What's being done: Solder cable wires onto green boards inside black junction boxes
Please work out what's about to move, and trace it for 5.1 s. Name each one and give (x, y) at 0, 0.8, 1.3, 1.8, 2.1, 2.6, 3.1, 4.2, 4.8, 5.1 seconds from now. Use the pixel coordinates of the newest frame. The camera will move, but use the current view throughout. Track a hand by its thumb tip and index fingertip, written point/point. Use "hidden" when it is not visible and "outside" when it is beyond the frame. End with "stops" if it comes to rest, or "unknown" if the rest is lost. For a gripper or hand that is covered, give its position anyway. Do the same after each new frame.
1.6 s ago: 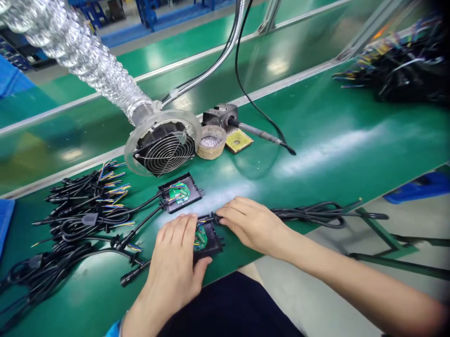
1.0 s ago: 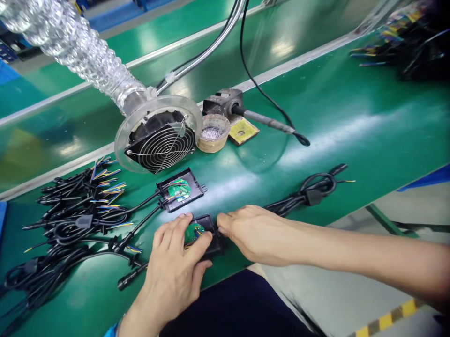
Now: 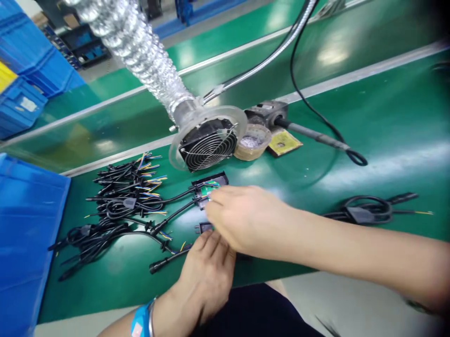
black junction box with green board: (211, 234) (226, 242) (226, 242) (226, 242) (226, 242) (226, 242) (226, 242) (211, 248) (215, 248) (223, 241)
black junction box with green board: (211, 186) (203, 192) (215, 198) (216, 200) (218, 200) (216, 196) (216, 201) (210, 202) stops
bundled black power cable: (127, 205) (248, 118) (339, 198) (314, 182) (309, 177) (306, 176) (313, 181) stops
left hand: (230, 263)/(235, 241) (199, 233)/(194, 211) (219, 216)/(221, 187) (211, 212)/(218, 187) (211, 211)/(222, 191) (216, 209)/(222, 193) (211, 210)/(217, 182) (198, 248)/(198, 259) (198, 252)/(203, 248) (198, 254)/(205, 249)
right hand: (216, 221)/(216, 222) (216, 202)/(219, 188) (279, 212)/(263, 214) (231, 191)/(229, 194) (234, 188)/(233, 196) (233, 194)/(234, 200) (234, 193)/(237, 198) (213, 245)/(218, 253) (213, 259)/(213, 242) (200, 273)/(203, 242)

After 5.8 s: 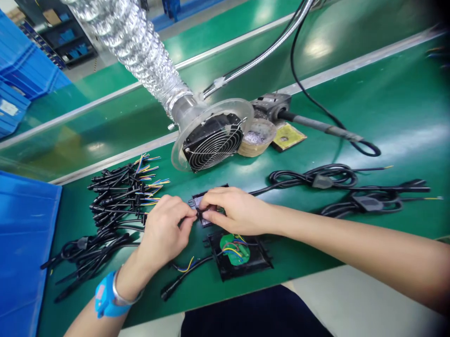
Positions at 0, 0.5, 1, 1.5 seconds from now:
left hand: (192, 213)/(195, 217) (191, 217)/(198, 217) (212, 234)/(213, 211) (223, 231)/(219, 210)
right hand: (204, 214)/(201, 212) (204, 210)/(206, 218) (231, 203)/(220, 203) (219, 211)/(217, 200)

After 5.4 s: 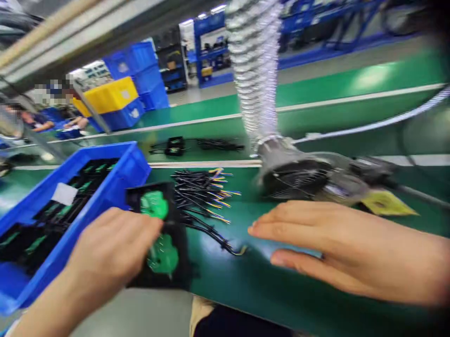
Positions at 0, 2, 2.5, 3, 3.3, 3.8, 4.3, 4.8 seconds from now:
black junction box with green board: (151, 204) hidden (309, 242) stops
black junction box with green board: (162, 256) hidden (333, 292) stops
soldering iron: (418, 195) (418, 195) (446, 190) outside outside outside outside outside
short black connector cable with colored wires: hidden hidden (210, 185) (258, 216) (307, 247) (311, 245) (288, 224) (296, 236)
left hand: (152, 236)/(155, 231) (237, 250)/(241, 245) (224, 187)/(226, 184) unknown

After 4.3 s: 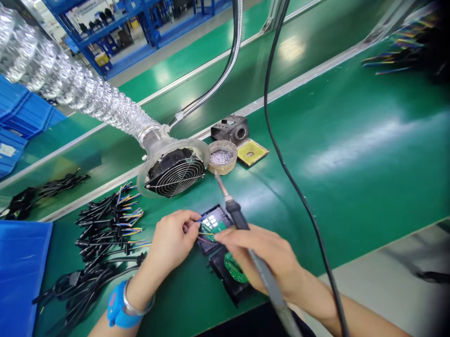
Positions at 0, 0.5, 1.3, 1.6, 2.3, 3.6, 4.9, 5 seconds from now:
soldering iron: (255, 255) (266, 205) (253, 194) (254, 194) (262, 205) (267, 204) (278, 210) (281, 209)
short black connector cable with colored wires: (188, 229) (201, 236) stops
left hand: (197, 225)/(202, 224) (198, 224)/(204, 222) (200, 224)/(204, 221) (199, 223)/(204, 220) (199, 224)/(204, 223) (200, 223)/(209, 221) (203, 225)/(207, 229) (206, 223)/(209, 225)
right hand: (233, 243)/(223, 242) (255, 221)/(246, 215) (251, 215)/(242, 213) (250, 215)/(242, 214) (267, 229)/(255, 220) (254, 224)/(249, 221) (266, 232)/(261, 224) (265, 231)/(261, 223)

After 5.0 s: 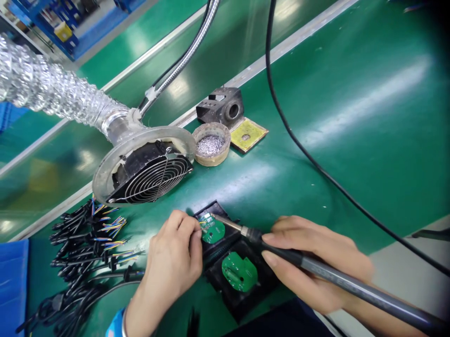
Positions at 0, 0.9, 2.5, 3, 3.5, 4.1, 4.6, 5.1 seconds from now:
black junction box with green board: (212, 227) (212, 227) (212, 227) (204, 234) (201, 229) stops
soldering iron: (316, 268) (325, 270) hidden (250, 262) (301, 302) (321, 328) outside (326, 323)
short black connector cable with colored wires: (195, 245) (198, 254) (198, 290) (154, 294) stops
short black connector cable with colored wires: hidden hidden hidden (76, 255) (121, 322) outside (211, 331) (210, 287)
left hand: (196, 231)/(200, 232) (207, 229)/(210, 231) (210, 236)/(213, 235) (89, 251)/(95, 246) (168, 326)/(162, 319) (226, 286)/(217, 277) (225, 288)/(218, 284) (206, 270)/(216, 268)
right hand: (269, 245)/(265, 242) (278, 250)/(269, 247) unknown

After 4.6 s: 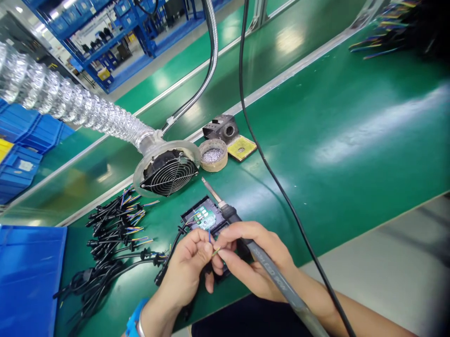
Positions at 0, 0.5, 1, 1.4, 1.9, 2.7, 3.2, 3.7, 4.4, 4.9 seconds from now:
soldering iron: (260, 256) (276, 256) (295, 245) (294, 250) (284, 276) (288, 274) (290, 277) (298, 259) (300, 254) (300, 259)
short black connector cable with colored wires: (204, 262) (209, 258) (211, 258) (210, 258) (211, 257) stops
left hand: (215, 241)/(213, 247) (207, 245)/(214, 246) (207, 246)/(212, 244) (207, 246)/(213, 244) (208, 245)/(213, 243) (207, 244)/(212, 244) (208, 245)/(213, 244) (208, 246)/(214, 245) (209, 251)/(214, 257) (211, 247)/(217, 247)
right hand: (229, 249)/(225, 240) (254, 249)/(241, 243) (267, 249)/(248, 242) (265, 252)/(246, 247) (264, 261)/(246, 262) (267, 265)/(247, 260) (273, 270)/(253, 263) (275, 256)/(262, 244) (272, 250)/(262, 241) (269, 255)/(257, 247)

